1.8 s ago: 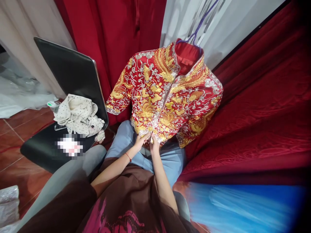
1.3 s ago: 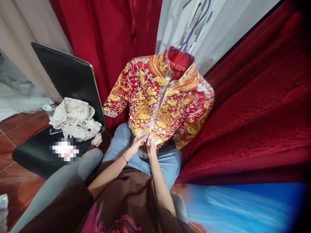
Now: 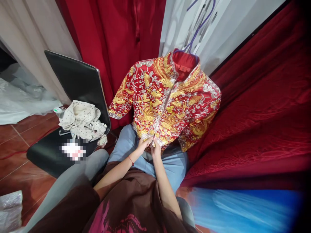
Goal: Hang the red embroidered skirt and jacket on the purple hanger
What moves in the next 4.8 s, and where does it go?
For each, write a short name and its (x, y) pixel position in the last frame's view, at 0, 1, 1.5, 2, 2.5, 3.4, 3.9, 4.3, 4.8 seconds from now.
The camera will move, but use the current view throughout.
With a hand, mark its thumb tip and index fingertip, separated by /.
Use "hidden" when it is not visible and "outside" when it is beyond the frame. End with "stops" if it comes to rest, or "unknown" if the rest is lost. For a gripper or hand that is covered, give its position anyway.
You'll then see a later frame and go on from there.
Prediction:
left hand: (153, 138)/(151, 137) (152, 139)/(149, 139) (151, 139)/(148, 136) (150, 140)/(149, 137) (150, 140)/(149, 137) (151, 138)/(149, 135) (152, 139)/(149, 141) (155, 120)/(157, 120) (160, 119)/(158, 120)

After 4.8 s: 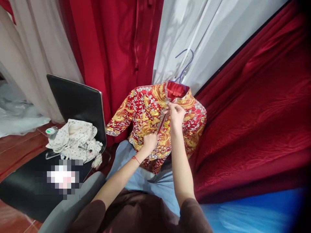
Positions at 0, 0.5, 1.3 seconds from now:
left hand: (158, 135)/(155, 136) (151, 94)/(147, 87) (138, 96)/(135, 98)
right hand: (170, 100)/(168, 106) (185, 104)/(197, 100) (199, 118)/(198, 116)

